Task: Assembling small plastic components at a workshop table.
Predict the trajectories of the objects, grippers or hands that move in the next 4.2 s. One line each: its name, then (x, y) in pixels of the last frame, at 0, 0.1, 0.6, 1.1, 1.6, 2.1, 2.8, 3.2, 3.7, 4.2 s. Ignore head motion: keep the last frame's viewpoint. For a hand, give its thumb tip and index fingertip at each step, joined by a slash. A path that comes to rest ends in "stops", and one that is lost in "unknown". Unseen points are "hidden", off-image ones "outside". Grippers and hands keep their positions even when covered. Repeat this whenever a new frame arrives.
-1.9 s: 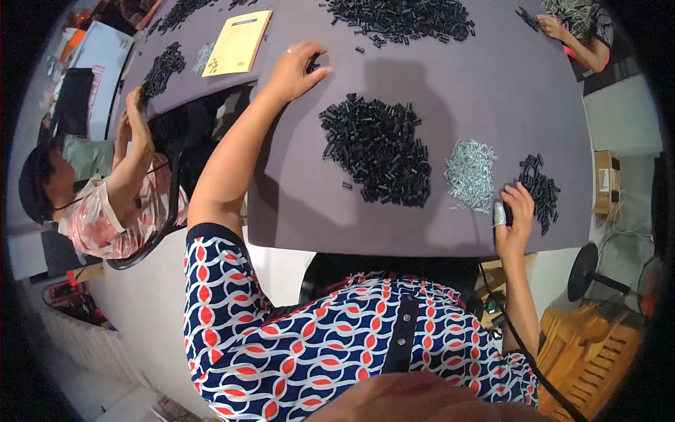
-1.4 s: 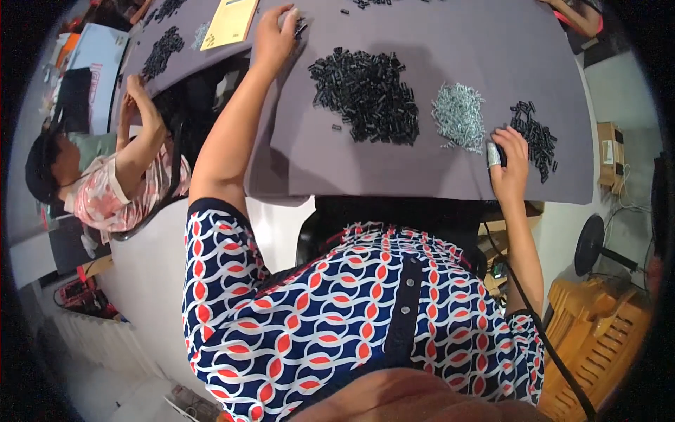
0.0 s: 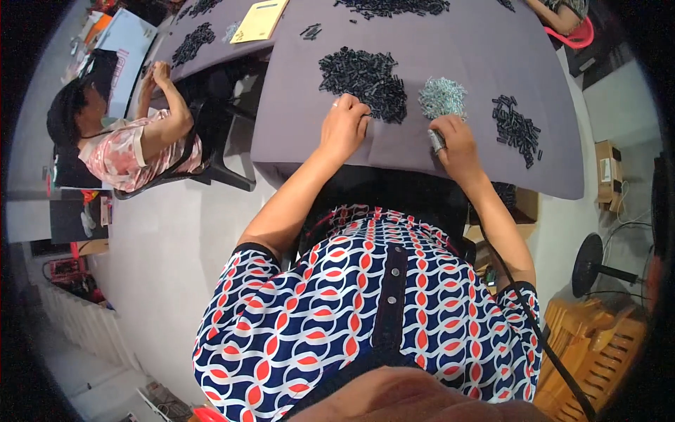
small black plastic piece: hidden hidden hidden hidden hidden hidden hidden (356, 95) (333, 109) (382, 131)
left hand: (368, 118)/(366, 112) (369, 120)/(367, 115) (375, 117)/(374, 107) (361, 117)/(362, 110) (360, 105)/(361, 98) (363, 107)/(361, 101) (362, 92)/(359, 83) (358, 98)/(355, 92) (335, 112)/(331, 107) (380, 136)/(382, 130)

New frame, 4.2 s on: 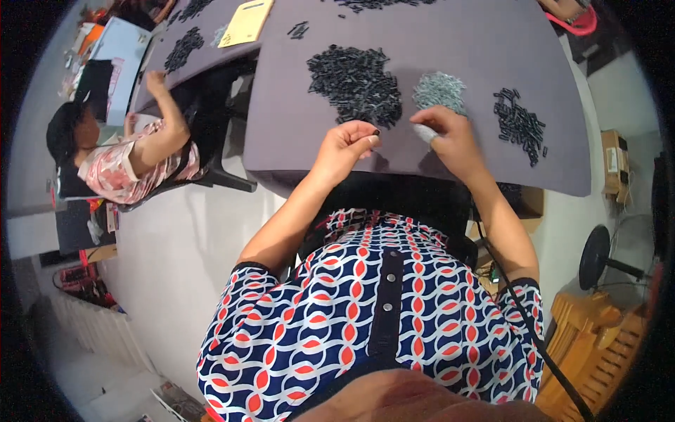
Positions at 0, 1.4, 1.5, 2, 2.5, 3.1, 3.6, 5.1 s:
small black plastic piece: (376, 133) (397, 128) (396, 129) (394, 125) (395, 126) (396, 121) (399, 117) (402, 127)
left hand: (373, 138)/(376, 131) (399, 135)/(398, 125) (397, 135)/(397, 125) (398, 130)/(394, 121) (399, 131)/(397, 123) (398, 125)/(397, 118) (401, 122)/(400, 114) (402, 132)/(404, 125)
right hand: (424, 133)/(418, 122) (412, 138)/(407, 125) (410, 138)/(405, 125) (406, 135)/(407, 118) (408, 135)/(407, 120) (411, 130)/(409, 116) stops

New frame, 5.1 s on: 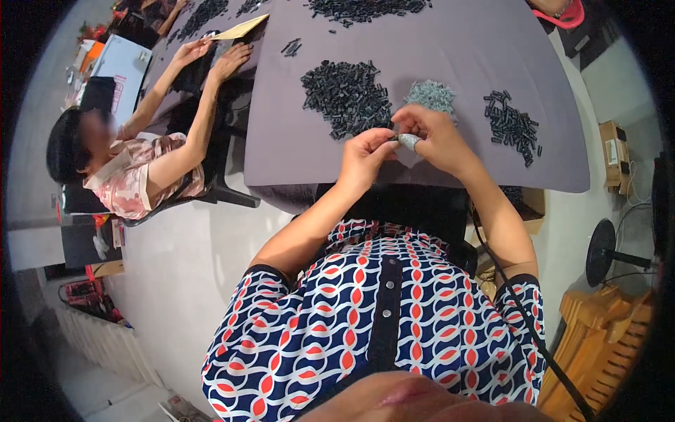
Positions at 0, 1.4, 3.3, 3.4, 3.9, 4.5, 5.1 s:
small black plastic piece: (394, 137) (349, 174) (322, 128) (354, 131) (373, 143) (368, 151) (369, 168)
left hand: (394, 142)/(396, 135) (341, 178)/(348, 171) (313, 133)/(318, 127) (345, 138)/(351, 132) (366, 149)/(372, 145) unknown
right hand: (405, 137)/(398, 123) (362, 169)/(357, 163) (356, 135)/(350, 127) (365, 134)/(360, 126) (385, 146)/(379, 137) (382, 154)/(379, 146) (391, 163)/(379, 159)

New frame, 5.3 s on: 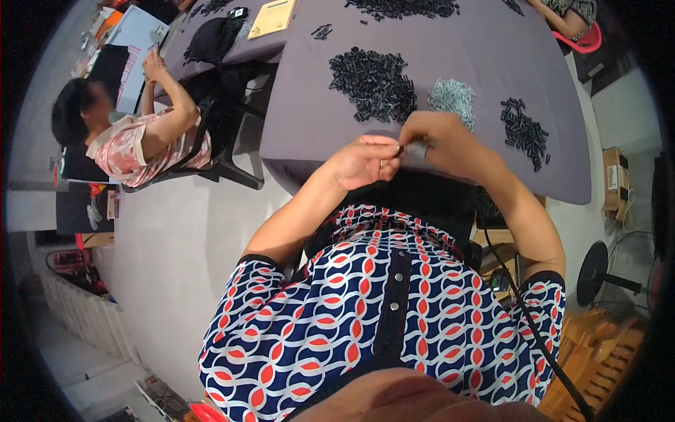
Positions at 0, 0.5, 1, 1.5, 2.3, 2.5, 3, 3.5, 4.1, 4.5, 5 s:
left hand: (389, 150)/(399, 148) (397, 143)/(400, 141) (394, 144)/(401, 144) (397, 154)/(406, 154) (363, 118)/(360, 111) (366, 117)/(364, 110) (366, 121)/(362, 114) (363, 118)/(359, 109) (356, 108)/(355, 103) (360, 107)/(359, 100) (361, 104)/(357, 99)
right hand: (420, 149)/(401, 136) (409, 151)/(397, 117) (401, 158)/(394, 134) (402, 163)/(401, 149) (502, 127)/(514, 107) (458, 127)/(457, 113) (435, 128)/(432, 119) (433, 141)/(427, 124) (435, 141)/(428, 122) (440, 138)/(433, 123) (439, 131)/(432, 119)

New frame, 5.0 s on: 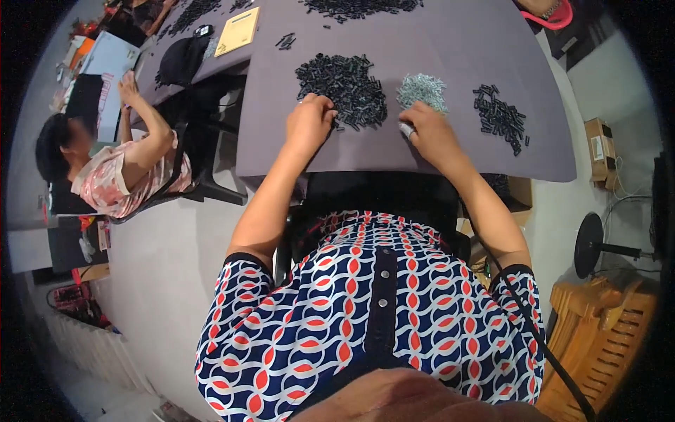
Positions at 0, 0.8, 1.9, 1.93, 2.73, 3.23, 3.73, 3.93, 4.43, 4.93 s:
small black plastic piece: hidden hidden (378, 143) (379, 144) (383, 163) (383, 159) (369, 161) (338, 148) stops
left hand: (333, 111)/(328, 106) (338, 113)/(336, 107) (375, 151)/(375, 134) (376, 151)/(376, 133) (382, 167)/(383, 150) (379, 160)/(382, 161) (361, 162)/(366, 160) (337, 153)/(340, 150) (330, 149)/(333, 147) (334, 148)/(336, 146)
right hand: (414, 128)/(405, 118) (385, 121)/(373, 109) (396, 146)/(389, 135) (397, 149)/(388, 138) (393, 166)/(390, 160) (397, 160)/(387, 154) (386, 153)/(372, 143) (369, 131)/(357, 124) (347, 133)/(344, 130) (353, 137)/(345, 130)

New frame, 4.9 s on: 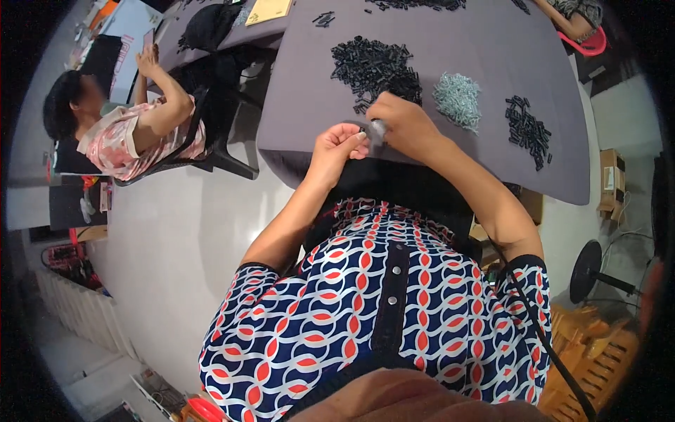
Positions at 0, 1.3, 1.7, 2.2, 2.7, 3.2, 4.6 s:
small black plastic piece: (363, 130) (393, 146) (400, 147) (400, 138) hidden hidden hidden
left hand: (361, 133)/(363, 132) (390, 151)/(395, 147) (395, 149)/(398, 149) (395, 141)/(398, 140) (406, 165)/(410, 169) (356, 112)/(351, 105) (354, 118)/(354, 113)
right hand: (383, 125)/(376, 116) (401, 150)/(397, 143) (409, 151)/(397, 140) (408, 150)/(408, 135) (408, 177)/(414, 166) (498, 137)/(498, 118) (465, 144)/(462, 129)

